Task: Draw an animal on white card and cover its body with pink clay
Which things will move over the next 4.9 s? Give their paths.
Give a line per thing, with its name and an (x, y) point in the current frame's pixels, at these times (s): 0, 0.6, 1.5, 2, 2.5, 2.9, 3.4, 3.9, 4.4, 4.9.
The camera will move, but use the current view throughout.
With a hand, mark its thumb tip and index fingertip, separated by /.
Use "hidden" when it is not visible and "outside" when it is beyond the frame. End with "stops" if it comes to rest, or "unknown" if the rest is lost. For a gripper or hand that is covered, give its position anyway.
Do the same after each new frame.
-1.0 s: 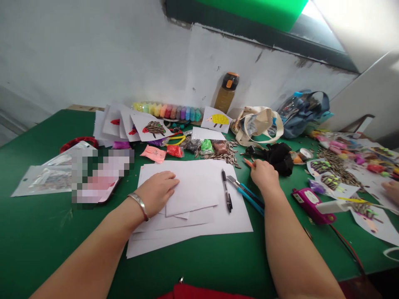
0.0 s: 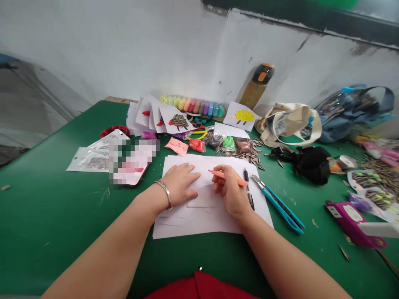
orange pencil: (228, 178) (225, 183) (211, 187) (210, 188) (211, 187) (212, 186) (216, 183) (222, 180) (233, 178) (240, 179)
right hand: (225, 168)/(214, 170) (214, 179)/(212, 183) (203, 186)/(202, 190) (201, 187)/(199, 191) (204, 185)/(202, 191) (206, 184)/(203, 190) (210, 180)/(209, 186) (215, 177)/(214, 183) (226, 176)/(225, 182) (234, 179)/(232, 184)

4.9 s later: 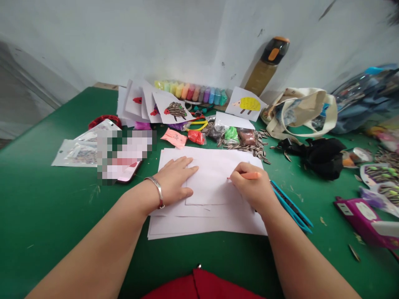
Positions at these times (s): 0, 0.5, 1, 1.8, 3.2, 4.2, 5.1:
black pen: (251, 186) (251, 186) (251, 186) (251, 186) (251, 186) (251, 186) (259, 187)
orange pencil: (245, 176) (259, 170) (234, 179) (215, 191) (240, 171) (267, 149) (277, 164)
right hand: (237, 175)/(235, 180) (245, 160)/(242, 170) (222, 176)/(222, 176) (207, 192)/(199, 188) (229, 164)/(225, 169) (276, 148)/(267, 144) (255, 182)/(241, 172)

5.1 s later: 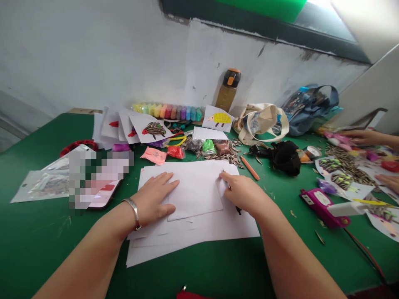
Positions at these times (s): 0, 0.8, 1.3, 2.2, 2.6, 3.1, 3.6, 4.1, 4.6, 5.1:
black pen: (231, 193) (216, 182) (208, 192) (201, 196) (200, 196) (203, 194) (201, 195) (201, 195) (202, 193) (204, 192)
right hand: (232, 188)/(220, 181) (211, 172)/(202, 171) (192, 193)/(189, 190) (185, 198)/(183, 201) (185, 198)/(183, 201) (187, 194)/(185, 198) (186, 196)/(184, 200) (186, 197)/(184, 200) (189, 195)/(186, 199) (191, 192)/(190, 195)

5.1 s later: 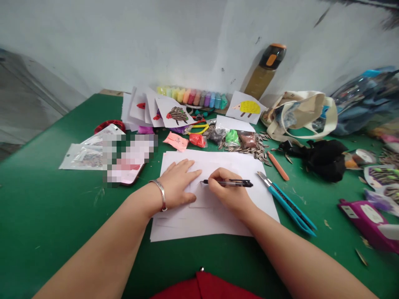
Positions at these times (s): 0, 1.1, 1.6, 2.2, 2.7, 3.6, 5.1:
black pen: (228, 183) (245, 175) (251, 173) (255, 171) (256, 173) (270, 167) (263, 188)
right hand: (213, 181)/(211, 184) (231, 174)/(229, 178) (237, 174)/(237, 178) (240, 175)/(242, 180) (236, 171)/(234, 176) (250, 163)/(248, 165) (247, 184)/(243, 187)

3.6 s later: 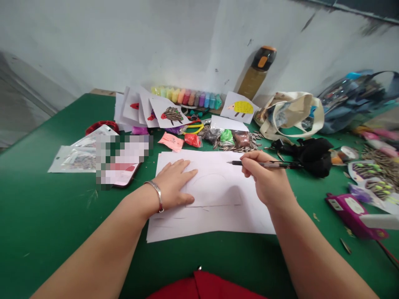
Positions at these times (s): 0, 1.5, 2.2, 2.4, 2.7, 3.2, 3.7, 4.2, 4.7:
black pen: (262, 164) (256, 185) (250, 189) (248, 189) (245, 188) (239, 187) (230, 180) (224, 179) (222, 181)
right hand: (243, 161)/(242, 163) (241, 182)/(237, 185) (233, 187)/(230, 192) (232, 188)/(228, 192) (228, 188)/(225, 192) (223, 188)/(221, 192) (216, 187)/(215, 192) (210, 184)/(210, 190) (207, 182)/(205, 187)

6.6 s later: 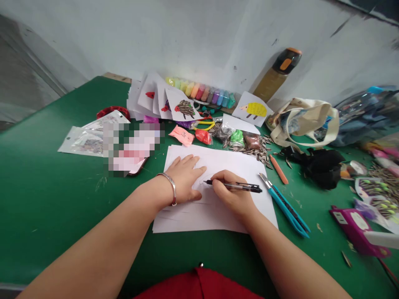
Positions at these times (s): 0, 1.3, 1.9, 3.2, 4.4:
black pen: (233, 185) (234, 184) (232, 185) (238, 184) (255, 199)
right hand: (216, 183)/(211, 184) (217, 181)/(212, 182) (215, 181)/(210, 182) (220, 180)/(215, 181) (234, 196)/(230, 200)

